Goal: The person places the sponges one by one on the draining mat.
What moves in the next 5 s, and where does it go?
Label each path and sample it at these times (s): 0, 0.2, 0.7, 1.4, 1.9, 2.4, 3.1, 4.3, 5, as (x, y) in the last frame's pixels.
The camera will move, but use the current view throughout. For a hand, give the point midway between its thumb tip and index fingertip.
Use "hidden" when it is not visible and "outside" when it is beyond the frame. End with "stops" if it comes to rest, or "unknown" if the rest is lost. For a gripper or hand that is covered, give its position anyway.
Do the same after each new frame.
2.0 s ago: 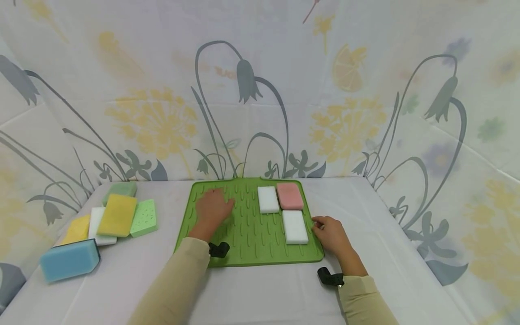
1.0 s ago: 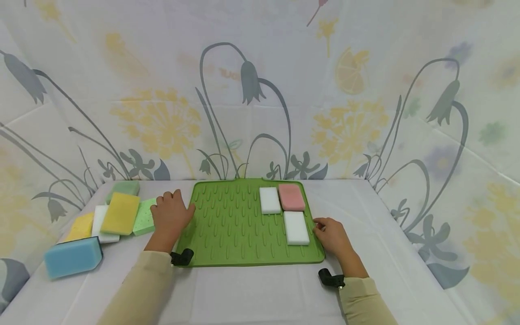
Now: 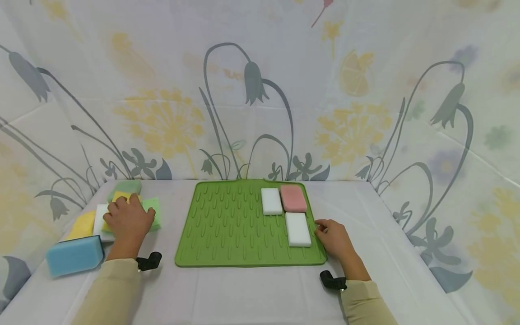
yellow scouring sponge: (121, 212) (121, 212) (123, 212) (127, 210) (142, 208) (156, 210) (187, 214) (225, 222) (247, 226)
left hand: (145, 202) (139, 203) (129, 206) (133, 207) (147, 206) (161, 207) (190, 212) (228, 218) (251, 220)

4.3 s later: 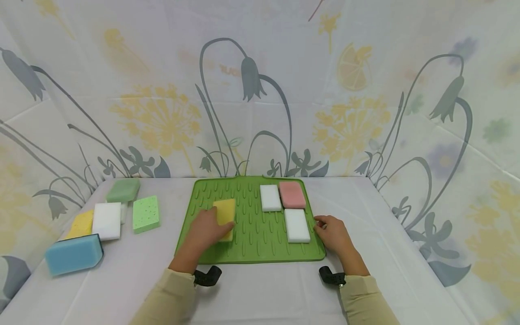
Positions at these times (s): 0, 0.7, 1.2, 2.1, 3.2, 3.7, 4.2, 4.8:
yellow scouring sponge: (223, 219) (246, 223) (258, 227) (270, 227) (275, 227) stops
left hand: (227, 215) (250, 217) (263, 220) (273, 223) (277, 224) (272, 220) (253, 213) (223, 210)

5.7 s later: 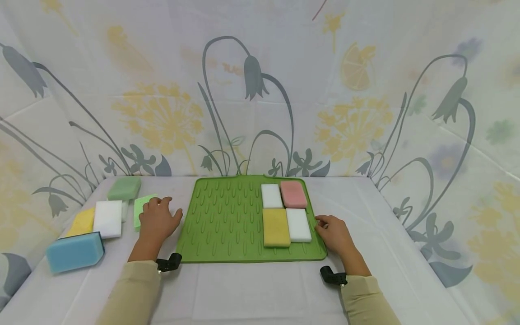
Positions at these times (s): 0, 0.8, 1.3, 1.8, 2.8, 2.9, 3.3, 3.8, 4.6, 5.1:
light green porous sponge: (147, 212) (146, 210) (147, 210) (157, 207) (191, 198) (196, 197) (210, 194) (227, 193) (243, 195) (249, 195)
left hand: (178, 204) (161, 207) (160, 209) (168, 207) (202, 197) (205, 197) (220, 194) (238, 193) (254, 194) (259, 193)

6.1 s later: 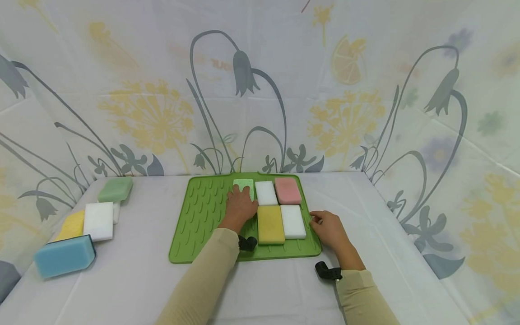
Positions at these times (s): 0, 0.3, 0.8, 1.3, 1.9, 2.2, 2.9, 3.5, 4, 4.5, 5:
white rectangular sponge: (99, 220) (99, 220) (99, 220) (99, 220) (99, 220) (99, 220) (99, 220) (99, 220) (98, 219) (99, 218) (106, 212)
left hand: (255, 192) (254, 193) (245, 194) (226, 194) (201, 197) (185, 200) (146, 203) (116, 208) (110, 212) (110, 216) (117, 209)

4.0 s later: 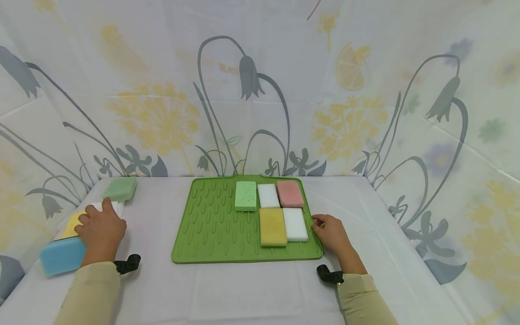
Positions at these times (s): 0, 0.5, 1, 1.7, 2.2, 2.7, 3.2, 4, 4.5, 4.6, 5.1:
white rectangular sponge: (103, 218) (104, 217) (111, 211) (135, 210) (155, 213) (175, 218) (193, 219) (217, 222) (230, 224) (232, 225) (242, 227)
left hand: (115, 211) (114, 215) (122, 209) (145, 206) (163, 209) (181, 212) (199, 214) (223, 216) (236, 219) (239, 219) (248, 221)

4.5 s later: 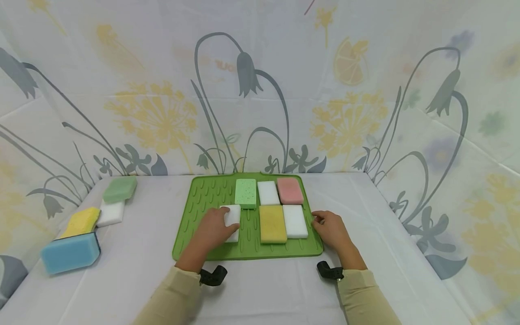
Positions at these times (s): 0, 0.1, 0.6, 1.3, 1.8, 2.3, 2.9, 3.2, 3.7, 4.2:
white rectangular sponge: (230, 222) (232, 222) (242, 225) (246, 225) stops
left hand: (236, 216) (238, 217) (248, 219) (253, 222) (254, 223) (254, 221) (240, 217) (226, 216) (201, 211) (171, 213)

